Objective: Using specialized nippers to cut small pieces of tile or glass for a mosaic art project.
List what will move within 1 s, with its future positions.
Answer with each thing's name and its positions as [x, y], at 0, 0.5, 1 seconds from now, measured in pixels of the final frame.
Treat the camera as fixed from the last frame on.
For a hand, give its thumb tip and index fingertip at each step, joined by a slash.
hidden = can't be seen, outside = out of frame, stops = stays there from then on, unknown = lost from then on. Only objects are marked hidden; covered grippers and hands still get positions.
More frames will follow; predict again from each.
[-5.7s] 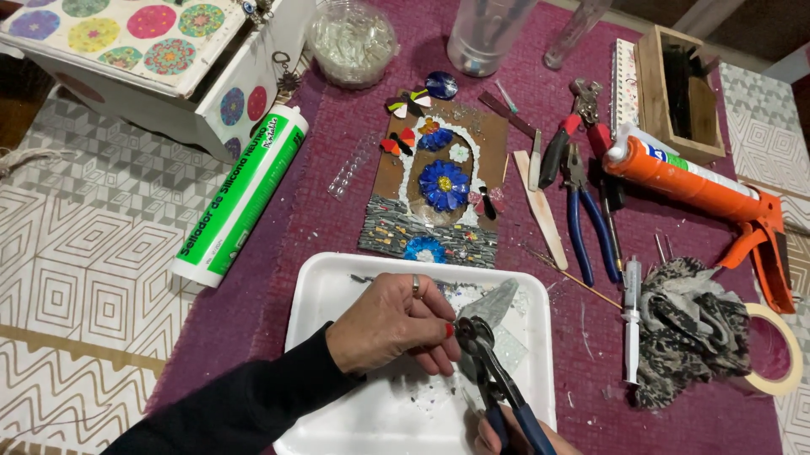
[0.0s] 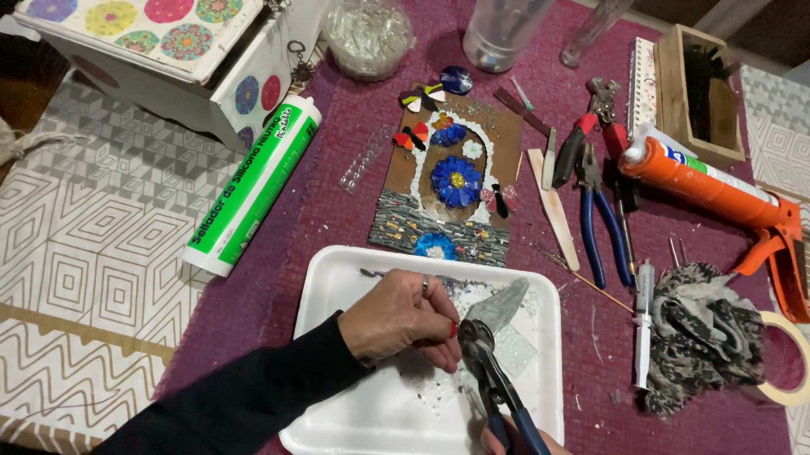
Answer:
left hand: [448, 327]/[448, 321] [455, 326]/[453, 322] [454, 317]/[473, 312]

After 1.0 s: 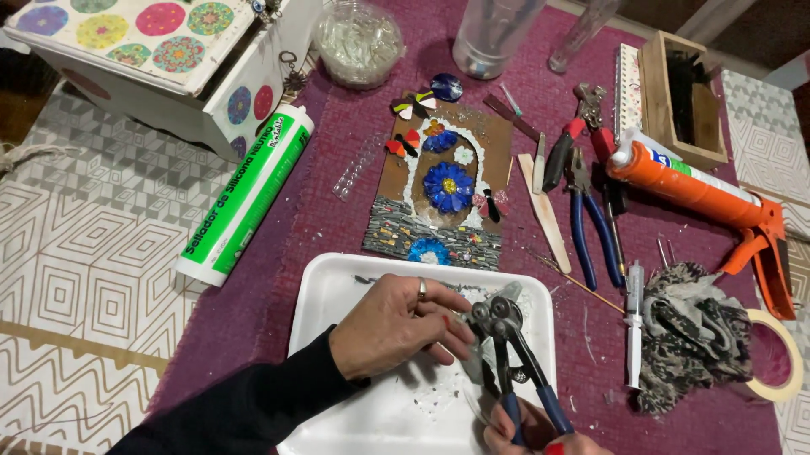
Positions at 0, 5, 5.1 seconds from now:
blue-handled wheeled mosaic nippers: [516, 367] hidden [554, 348]
left hand: [448, 319]/[467, 314] [474, 101]/[487, 85] [470, 151]/[482, 137]

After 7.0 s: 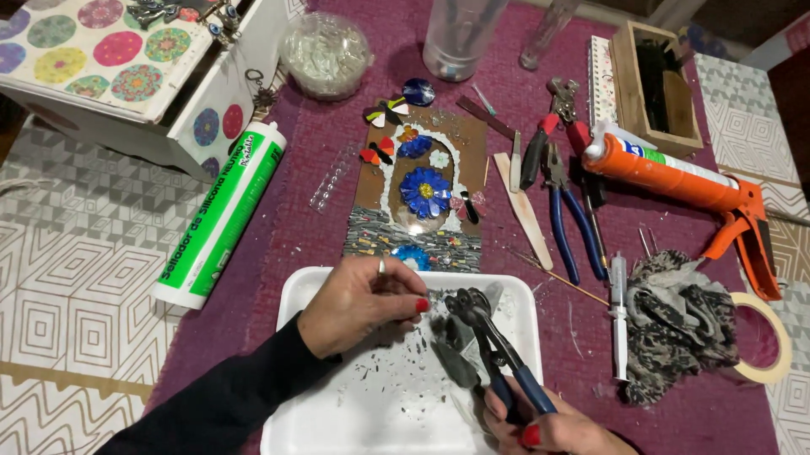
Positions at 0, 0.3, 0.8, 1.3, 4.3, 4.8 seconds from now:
blue-handled wheeled mosaic nippers: [495, 353] [492, 355] [494, 353] [493, 355] [483, 381] [482, 381]
small clear glass chip: [432, 303] [438, 304] [432, 304] [436, 309] [436, 329] [434, 328]
left hand: [422, 306]/[423, 297] [429, 307]/[433, 294] [417, 299]/[431, 284] [421, 302]/[430, 302] [426, 329]/[425, 324] [424, 330]/[423, 324]
right hand: [539, 431]/[502, 413] [519, 413]/[503, 416] [517, 425]/[502, 412] [529, 448]/[504, 415] [511, 443]/[488, 445] outside/[489, 441]

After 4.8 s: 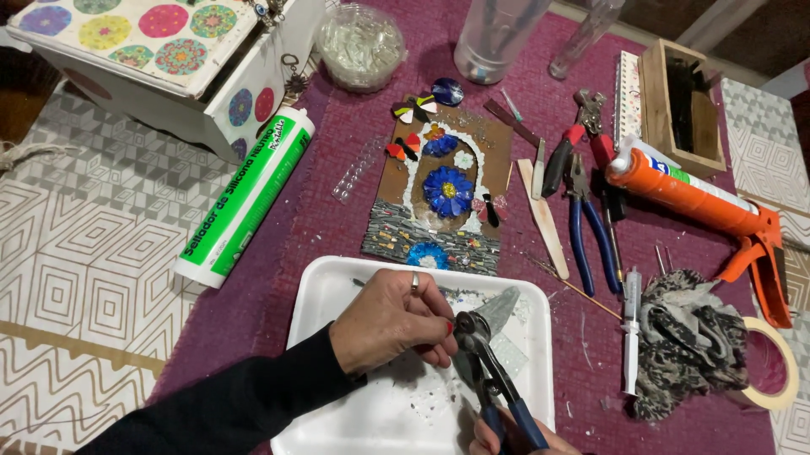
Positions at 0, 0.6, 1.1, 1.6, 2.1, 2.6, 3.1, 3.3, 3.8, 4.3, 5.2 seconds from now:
blue-handled wheeled mosaic nippers: [494, 380] [515, 354] [513, 359] [505, 364] [497, 378] [494, 382] [496, 379] [504, 366] [503, 367] [499, 379] [497, 381]
small clear glass chip: [454, 325] [451, 309] [449, 309] [456, 317] [455, 324] [452, 328] [454, 327] [453, 320] [457, 316] [458, 323] [457, 327]
left hand: [444, 325]/[443, 320] [440, 312]/[452, 302] [438, 304]/[450, 298] [449, 317]/[453, 308] [447, 329]/[446, 319] [445, 332]/[445, 322] [443, 329]/[447, 312] [445, 324]/[448, 310] [445, 316]/[450, 309] [449, 326]/[447, 315] [448, 326]/[448, 321]
right hand: outside/[496, 440] [540, 444]/[516, 419] [497, 431]/[511, 424] outside/[511, 423] [526, 439]/[499, 435] [514, 408]/[503, 438] outside/[510, 441] [533, 453]/[512, 431] outside/[506, 428] [508, 409]/[501, 439] unknown

